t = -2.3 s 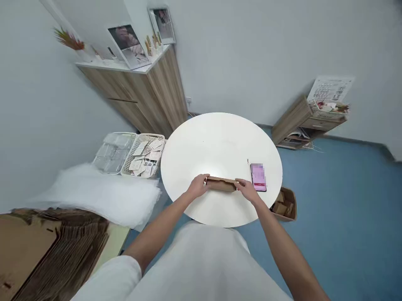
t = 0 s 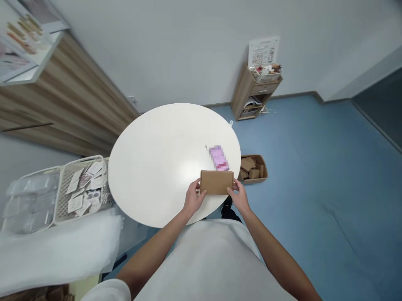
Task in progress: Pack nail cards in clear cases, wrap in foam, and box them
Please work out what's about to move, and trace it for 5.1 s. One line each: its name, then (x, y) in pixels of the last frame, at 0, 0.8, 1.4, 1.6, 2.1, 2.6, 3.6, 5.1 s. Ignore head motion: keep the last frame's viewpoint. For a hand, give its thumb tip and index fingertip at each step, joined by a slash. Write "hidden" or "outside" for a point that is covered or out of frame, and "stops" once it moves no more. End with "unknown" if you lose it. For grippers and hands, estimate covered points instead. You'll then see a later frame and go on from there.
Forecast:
small brown cardboard box: (217, 182) (260, 171) (254, 163) (254, 163) (254, 163) (254, 163) hidden hidden
left hand: (205, 192)/(201, 179) (278, 166)/(275, 156) (250, 175)/(247, 171) (232, 181)/(229, 177) (189, 207)/(189, 203) (185, 206)/(185, 202) (87, 230)/(86, 223) unknown
right hand: (229, 189)/(233, 180) (290, 170)/(294, 168) (266, 180)/(264, 175) (254, 178)/(250, 173) (217, 174)/(218, 164) (210, 176)/(210, 169) (110, 215)/(110, 210) (95, 202)/(91, 200)

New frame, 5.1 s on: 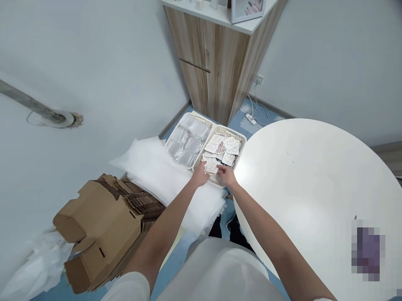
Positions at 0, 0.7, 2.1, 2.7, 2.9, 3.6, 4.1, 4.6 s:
white card of press-on nails: (212, 166) (258, 208) (326, 265) (277, 217) (262, 201) (248, 193) (249, 192) (245, 183)
right hand: (219, 173)/(216, 166) (272, 207)/(266, 208) (342, 289)/(336, 254) (285, 232)/(284, 213) (268, 214)/(270, 197) (252, 203)/(254, 188) (254, 210)/(259, 196) (250, 198)/(255, 184)

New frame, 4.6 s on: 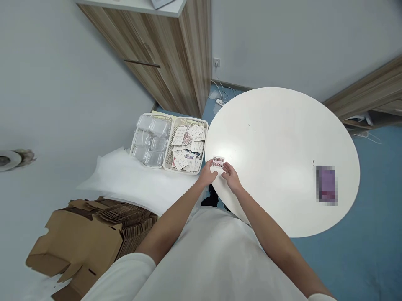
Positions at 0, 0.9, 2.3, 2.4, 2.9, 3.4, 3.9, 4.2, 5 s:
clear hinged plastic case: hidden hidden hidden hidden hidden (154, 159) (153, 159) (146, 158) (210, 204)
left hand: (216, 173)/(213, 160) (214, 170)/(212, 157) (170, 215)/(167, 204) (166, 212)/(163, 202) (149, 174)/(146, 166) (149, 167)/(148, 161) (148, 168)/(141, 157) (145, 169)/(136, 159) (198, 204)/(190, 186)
right hand: (223, 175)/(226, 162) (222, 171)/(226, 159) (187, 199)/(187, 193) (182, 197)/(183, 191) (167, 168)/(165, 161) (163, 162)/(160, 155) (161, 160)/(162, 149) (152, 163)/(160, 145) (220, 214)/(222, 208)

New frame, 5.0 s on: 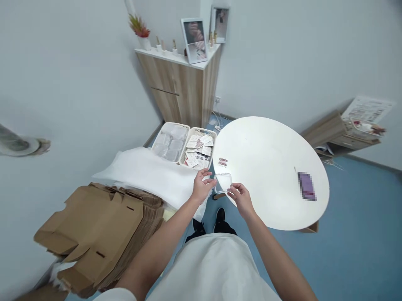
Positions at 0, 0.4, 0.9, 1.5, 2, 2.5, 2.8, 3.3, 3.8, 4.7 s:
clear hinged plastic case: (224, 182) (264, 195) (297, 195) (296, 195) (294, 195) (296, 196) (296, 197) (296, 199) (296, 198) (294, 190)
left hand: (215, 181)/(208, 170) (262, 191)/(253, 179) (302, 202)/(296, 196) (297, 193)/(292, 192) (296, 209)/(292, 185) (296, 208)/(294, 185) (297, 211)/(294, 185) (300, 212)/(293, 189) (301, 210)/(293, 189) (292, 197)/(285, 182)
right hand: (232, 188)/(232, 187) (277, 203)/(273, 198) (303, 202)/(303, 199) (310, 197)/(303, 191) (307, 198)/(302, 194) (305, 211)/(301, 196) (305, 210)/(302, 197) (302, 211)/(304, 200) (300, 209)/(303, 198) (303, 197)/(303, 191)

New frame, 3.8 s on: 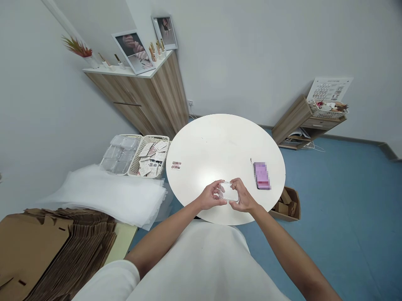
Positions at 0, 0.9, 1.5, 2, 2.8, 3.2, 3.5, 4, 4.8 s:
clear hinged plastic case: (229, 191) (229, 184) (223, 184) stops
left hand: (227, 204)/(226, 183) (223, 192)/(222, 177) (218, 196)/(217, 189) (217, 197)/(215, 189) (216, 200)/(217, 194) (217, 200)/(218, 192) (217, 201)/(216, 190) (182, 179)/(182, 173) (172, 171)/(174, 163)
right hand: (232, 202)/(233, 191) (231, 190)/(234, 184) (230, 184)/(228, 183) (226, 197)/(227, 191) (227, 199)/(227, 192) (228, 198)/(228, 190) (229, 199)/(230, 190) (202, 188)/(202, 181) (181, 171)/(182, 162)

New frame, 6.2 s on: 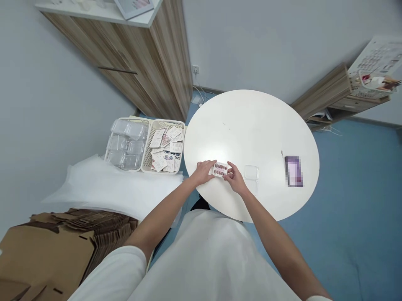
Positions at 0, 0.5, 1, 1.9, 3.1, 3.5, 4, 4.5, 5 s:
white card of press-on nails: (220, 170) (249, 191) (252, 190) (250, 186) (255, 185) (265, 183) (268, 184) stops
clear hinged plastic case: (251, 179) (251, 179) (251, 179) (250, 180) (256, 179) (266, 177) (270, 177) (268, 183) (268, 184)
left hand: (214, 176)/(218, 162) (243, 200)/(244, 183) (247, 199)/(248, 184) (245, 194)/(246, 179) (248, 187)/(247, 180) (259, 184)/(254, 177) (261, 185)/(257, 178) stops
right hand: (225, 176)/(227, 163) (254, 201)/(254, 182) (256, 199)/(256, 184) (254, 194)/(254, 180) (265, 191)/(263, 180) (277, 185)/(274, 179) (280, 175)/(276, 169) (280, 181)/(275, 177) (281, 182)/(275, 176)

